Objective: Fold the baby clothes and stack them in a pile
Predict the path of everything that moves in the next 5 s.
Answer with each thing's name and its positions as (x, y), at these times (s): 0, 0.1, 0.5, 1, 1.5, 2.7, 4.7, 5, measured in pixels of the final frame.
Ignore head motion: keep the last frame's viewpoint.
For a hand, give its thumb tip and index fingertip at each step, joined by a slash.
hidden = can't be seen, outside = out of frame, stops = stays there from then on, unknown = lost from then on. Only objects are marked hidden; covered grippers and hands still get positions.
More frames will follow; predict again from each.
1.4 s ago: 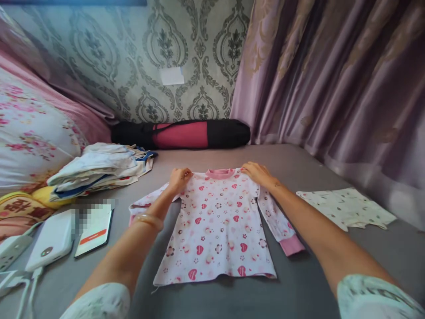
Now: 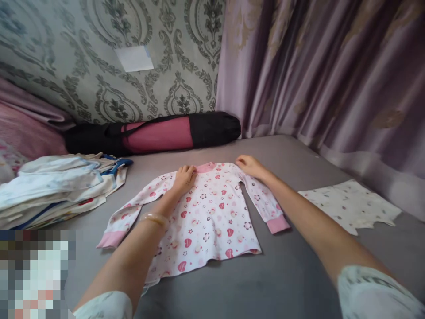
left hand: (194, 173)/(195, 171) (195, 173)/(196, 172) (228, 174)/(232, 174) (236, 175)/(235, 169) (241, 179)/(236, 169) (198, 191)/(198, 187) unknown
right hand: (237, 164)/(234, 165) (253, 174)/(254, 179) (272, 229)/(267, 222) (298, 165)/(294, 162) (287, 168)/(292, 167) (240, 169)/(238, 165) (163, 187)/(165, 175) (159, 186)/(165, 175)

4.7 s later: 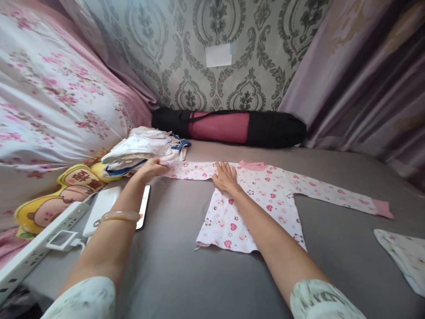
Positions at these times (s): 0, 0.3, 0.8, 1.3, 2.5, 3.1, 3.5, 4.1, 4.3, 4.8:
pink patterned baby shirt: hidden (252, 201) (247, 203) (247, 203) (257, 204) (260, 205) (263, 208) (253, 202) stops
right hand: (215, 173)/(217, 163) (212, 171)/(217, 163) (219, 167)/(222, 161) (266, 176)/(269, 168) (298, 194)/(288, 194) (298, 194)/(290, 194) (297, 200)/(289, 185) (274, 227)/(271, 208) stops

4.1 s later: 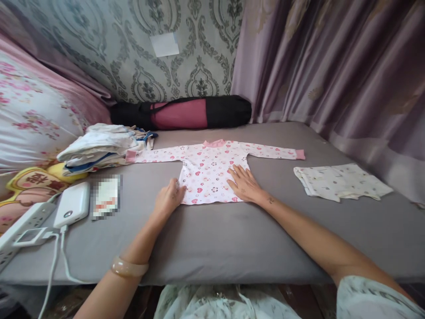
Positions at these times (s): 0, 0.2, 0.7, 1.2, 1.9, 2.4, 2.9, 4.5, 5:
left hand: (183, 187)/(178, 183) (178, 188)/(174, 186) (203, 176)/(202, 166) unknown
right hand: (228, 181)/(229, 170) (228, 181)/(229, 170) (228, 182)/(229, 170) (228, 181)/(229, 170) (292, 154)/(296, 153) unknown

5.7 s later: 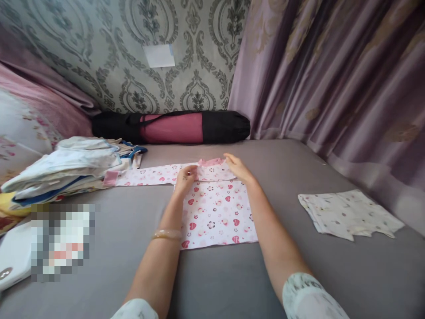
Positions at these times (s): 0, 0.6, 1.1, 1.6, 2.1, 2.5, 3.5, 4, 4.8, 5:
pink patterned baby shirt: (213, 199) (212, 199) (212, 198) (212, 198) (212, 198) (212, 198) (209, 197) (201, 196) (208, 200) (209, 199)
left hand: (195, 172)/(196, 165) (191, 173)/(195, 165) (195, 174)/(198, 166) (199, 178)/(201, 173) (143, 171)/(140, 171) (131, 180)/(124, 178) (121, 175)/(119, 172) (131, 148)/(125, 138) (209, 167)/(212, 155) (219, 178)/(224, 165)
right hand: (227, 159)/(222, 154) (230, 169)/(236, 163) (227, 168)/(233, 161) (224, 169)/(232, 162) (183, 177)/(189, 166) (181, 176)/(186, 168) (170, 178)/(179, 167) (168, 180)/(176, 166) (222, 161)/(215, 164) (226, 155)/(218, 165)

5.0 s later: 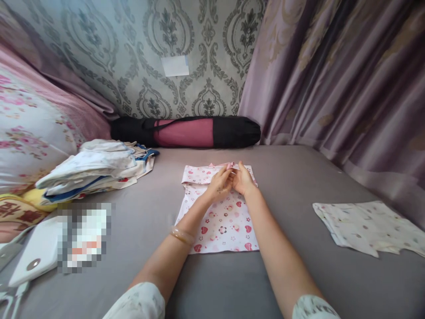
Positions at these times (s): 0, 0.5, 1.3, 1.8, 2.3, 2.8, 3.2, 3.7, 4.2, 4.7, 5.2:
left hand: (230, 183)/(236, 170) (207, 173)/(214, 167) (194, 181)/(199, 169) (213, 175)/(216, 166) (215, 175)/(208, 168) (209, 174)/(200, 167) (209, 172)/(201, 165) (208, 173)/(200, 168) (214, 176)/(207, 168) (218, 177)/(214, 169) (213, 176)/(213, 169)
right hand: (237, 160)/(229, 170) (233, 170)/(231, 165) (247, 172)/(245, 169) (225, 173)/(223, 165) (223, 177)/(227, 168) (235, 174)/(239, 168) (236, 171)/(240, 165) (239, 172)/(244, 167) (231, 174)/(234, 167) (222, 176)/(222, 168) (216, 179)/(214, 171)

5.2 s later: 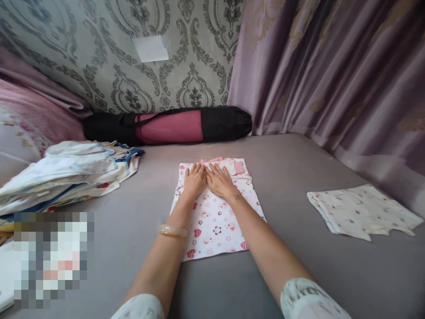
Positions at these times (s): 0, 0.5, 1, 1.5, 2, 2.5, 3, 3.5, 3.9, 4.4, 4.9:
pink patterned baby shirt: (214, 201) (214, 201) (214, 201) (214, 201) (214, 201) (214, 207) (214, 207) (214, 207) (214, 200) (213, 186) (213, 178)
left hand: (205, 173)/(205, 165) (205, 177)/(201, 167) (198, 212)/(197, 194) (216, 245)/(215, 218) (211, 252)/(212, 225) (169, 266)/(180, 260) (163, 259)/(176, 261) (166, 256)/(176, 253) (166, 234)/(165, 230) (172, 185)/(168, 188) (174, 166)/(175, 166)
right hand: (208, 176)/(205, 167) (214, 177)/(211, 168) (236, 207)/(233, 192) (229, 240)/(220, 219) (234, 244)/(225, 222) (272, 254)/(259, 248) (275, 244)/(257, 243) (269, 238)/(261, 240) (269, 225)/(264, 228) (253, 178)/(252, 182) (245, 164)/(245, 166)

